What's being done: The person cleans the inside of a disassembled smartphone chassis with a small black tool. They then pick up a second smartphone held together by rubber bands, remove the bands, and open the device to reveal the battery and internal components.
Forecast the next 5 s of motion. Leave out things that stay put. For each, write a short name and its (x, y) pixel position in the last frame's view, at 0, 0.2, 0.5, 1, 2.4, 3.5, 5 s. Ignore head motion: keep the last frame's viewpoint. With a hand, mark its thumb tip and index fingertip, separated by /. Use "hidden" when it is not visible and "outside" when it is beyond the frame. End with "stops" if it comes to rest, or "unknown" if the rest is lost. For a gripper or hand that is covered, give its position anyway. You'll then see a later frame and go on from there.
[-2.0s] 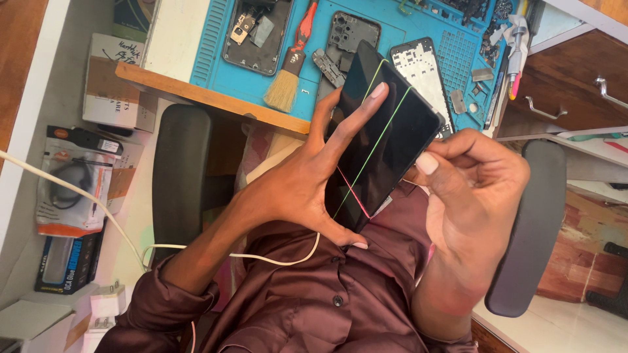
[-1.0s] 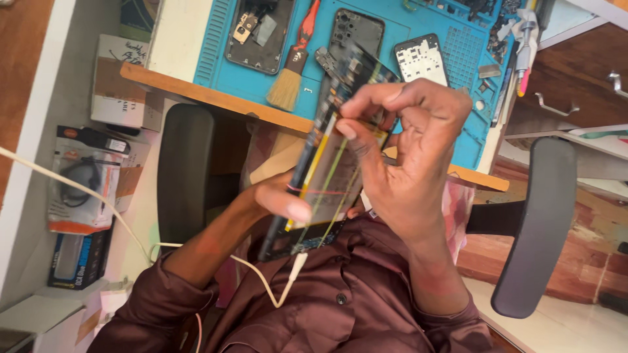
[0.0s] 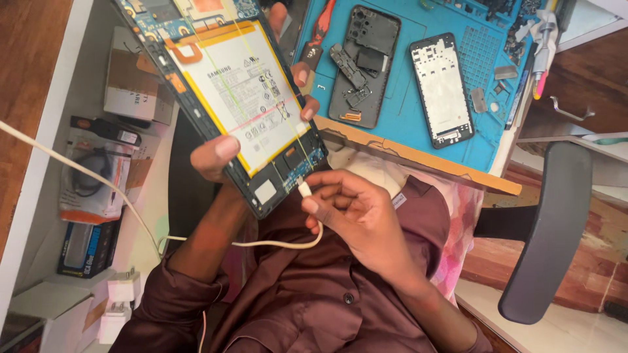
opened Samsung tablet with exposed battery: (231, 88) (227, 86) (214, 87) (297, 87) (376, 160) (372, 162) (373, 165)
white charging cable: (144, 226) (145, 225) (138, 230) (133, 212) (134, 195) stops
pink rubber band: (253, 119) (254, 113) (253, 116) (293, 119) (363, 191) (356, 193) (356, 191)
green rubber band: (224, 90) (224, 93) (207, 95) (281, 103) hidden (364, 173) (364, 176)
yellow-green rubber band: (261, 78) (260, 78) (243, 80) (333, 106) hidden (385, 194) (385, 199)
left hand: (232, 150)/(245, 22) (234, 140)/(246, 29) (231, 146)/(239, 38) (205, 103)/(333, 19) (357, 175)/(400, 175) (335, 142)/(398, 153) (334, 143)/(397, 157)
right hand: (312, 205)/(308, 186) (312, 191)/(308, 176) (313, 187)/(316, 176) (329, 204)/(328, 172) (413, 128)/(489, 56) (403, 133)/(472, 59) (389, 132)/(434, 80)

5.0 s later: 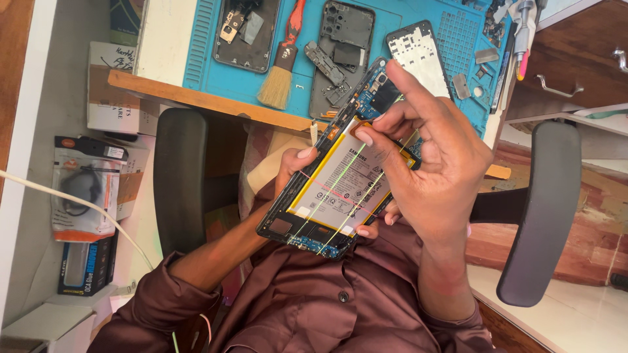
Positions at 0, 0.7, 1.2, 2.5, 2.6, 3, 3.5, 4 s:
opened Samsung tablet with exposed battery: (348, 165) (349, 165) (347, 162) (331, 138) (331, 137) (323, 134) (327, 146) (327, 137)
pink rubber band: (334, 193) (334, 192) (331, 191) (318, 172) (323, 171) (367, 169) hidden hidden
green rubber band: (341, 176) (341, 175) (339, 172) (328, 145) (330, 139) (314, 134) (314, 145) (324, 127)
yellow-green rubber band: (363, 198) (364, 196) (370, 189) (354, 135) (356, 119) (347, 140) (350, 160) (348, 120)
left hand: (309, 145)/(375, 154) (311, 147)/(371, 158) (304, 140)/(378, 158) (289, 144)/(341, 147) (295, 149)/(337, 165) (278, 118)/(367, 108) (281, 132)/(377, 139) (314, 177)/(363, 138)
right hand: (360, 130)/(397, 75) (361, 133)/(400, 78) (373, 134)/(417, 73) (332, 175)/(339, 162) (332, 175)/(341, 161) (358, 170)/(380, 160) (520, 97)/(521, 85) (317, 172)/(334, 163)

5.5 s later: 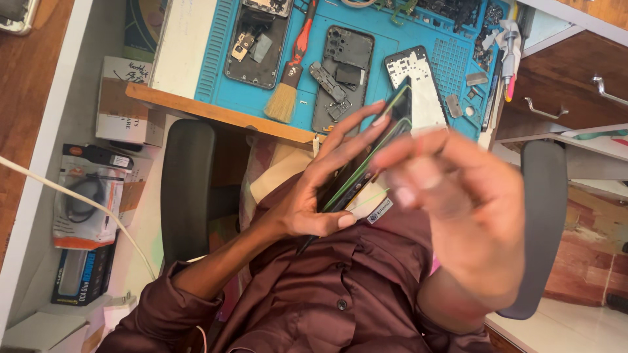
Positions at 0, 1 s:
opened Samsung tablet with exposed battery: (361, 162) (345, 142)
green rubber band: (365, 164) (308, 263)
left hand: (348, 220)/(369, 128) (288, 241)/(340, 109)
right hand: (421, 172)/(385, 187) (309, 296)/(288, 287)

